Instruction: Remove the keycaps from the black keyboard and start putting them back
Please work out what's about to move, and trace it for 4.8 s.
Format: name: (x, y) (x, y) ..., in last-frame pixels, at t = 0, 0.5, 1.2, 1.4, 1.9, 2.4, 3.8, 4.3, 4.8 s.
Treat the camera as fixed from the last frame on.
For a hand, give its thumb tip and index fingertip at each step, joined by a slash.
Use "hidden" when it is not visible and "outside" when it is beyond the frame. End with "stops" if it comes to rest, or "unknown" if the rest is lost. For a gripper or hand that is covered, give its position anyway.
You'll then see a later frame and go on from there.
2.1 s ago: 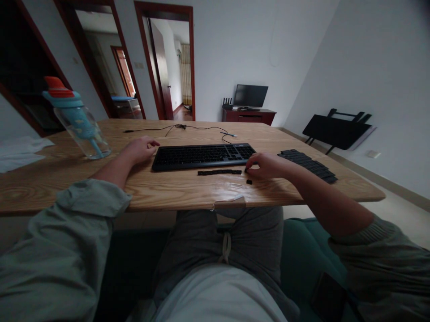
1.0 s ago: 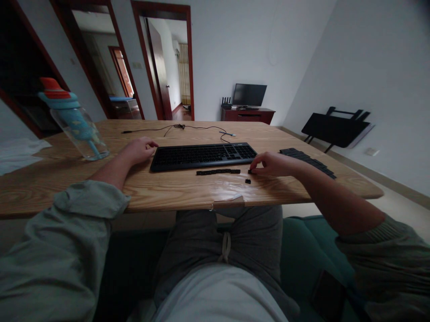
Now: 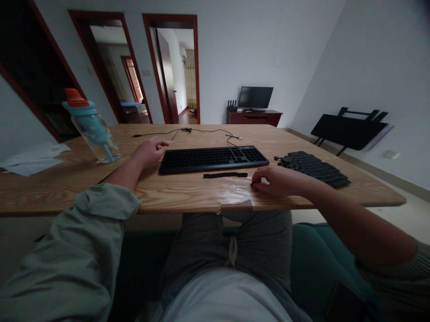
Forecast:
black keycap: (253, 184) (253, 181) (251, 175) stops
left hand: (163, 149)/(168, 147) (162, 150)/(167, 148) (163, 150)/(167, 148) (162, 149)/(167, 148) (163, 149)/(166, 149) (168, 149)/(173, 148) (170, 150)/(173, 149) (172, 155)/(175, 153) (174, 153)/(176, 152)
right hand: (255, 186)/(253, 187) (256, 181)/(253, 184) (253, 175)/(250, 177) (258, 170)/(254, 170) (261, 175)/(257, 176) (258, 173)/(255, 172) (269, 244)/(270, 233) stops

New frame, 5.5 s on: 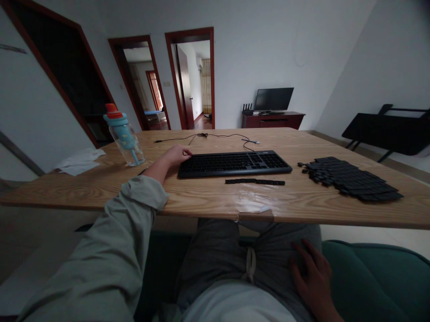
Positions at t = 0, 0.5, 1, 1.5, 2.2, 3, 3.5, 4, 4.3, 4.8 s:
black keycap: (228, 182) (228, 182) (228, 182) (228, 182) (228, 182) (228, 182) (228, 182) (229, 181) (200, 151) (193, 155)
left hand: (190, 158)/(192, 157) (189, 158)/(192, 157) (187, 158)/(193, 157) (186, 156)/(191, 154) (188, 159)/(194, 158) (185, 158)/(192, 157) (197, 159)/(201, 157) (227, 184)/(228, 183) (202, 156)/(202, 152) (192, 156)/(194, 155)

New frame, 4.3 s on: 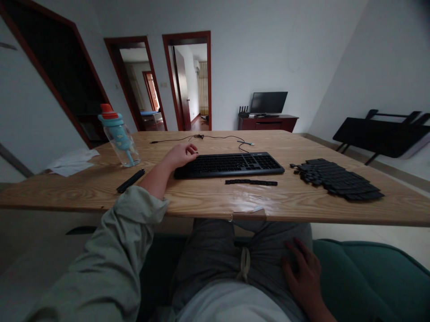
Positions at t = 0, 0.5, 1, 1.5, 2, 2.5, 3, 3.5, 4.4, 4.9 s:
left hand: (198, 157)/(198, 154) (188, 158)/(190, 156) (189, 160)/(195, 158) (192, 151)/(195, 146) (194, 154)/(195, 149) (192, 155)/(193, 150) (193, 161)/(199, 160) (193, 162)/(197, 160) (189, 159)/(192, 158) (188, 158)/(192, 157)

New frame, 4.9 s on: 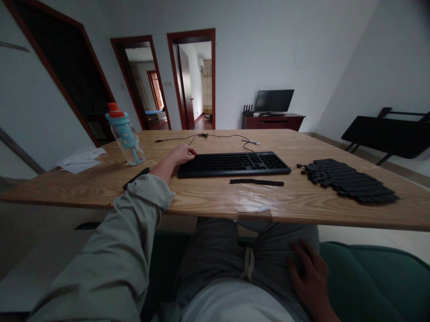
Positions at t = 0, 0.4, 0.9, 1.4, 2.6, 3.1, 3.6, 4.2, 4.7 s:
black keycap: (232, 182) (232, 182) (232, 182) (232, 182) (232, 181) (197, 149) (198, 155) stops
left hand: (192, 157)/(196, 156) (192, 158)/(196, 157) (191, 160)/(198, 158) (186, 155)/(194, 151) (231, 185)/(234, 181) (199, 151)/(199, 149) (197, 156)/(200, 154) stops

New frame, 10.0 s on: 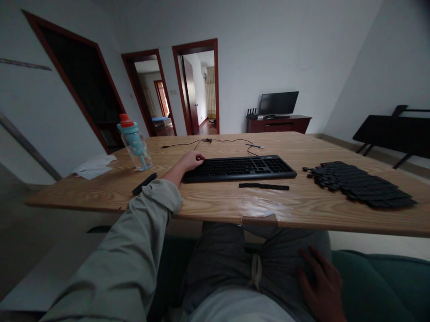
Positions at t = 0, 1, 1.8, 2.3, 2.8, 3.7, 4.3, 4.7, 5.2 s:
black keycap: (241, 185) (241, 185) (241, 185) (241, 185) (241, 185) (241, 185) (241, 185) (232, 169) (203, 154)
left hand: (201, 162)/(205, 160) (202, 162)/(206, 160) (201, 161)/(205, 160) (202, 162)/(206, 161) (202, 163)/(206, 162) (200, 164)/(205, 163) (241, 189)/(242, 185) (230, 173)/(231, 171) (204, 156)/(204, 153)

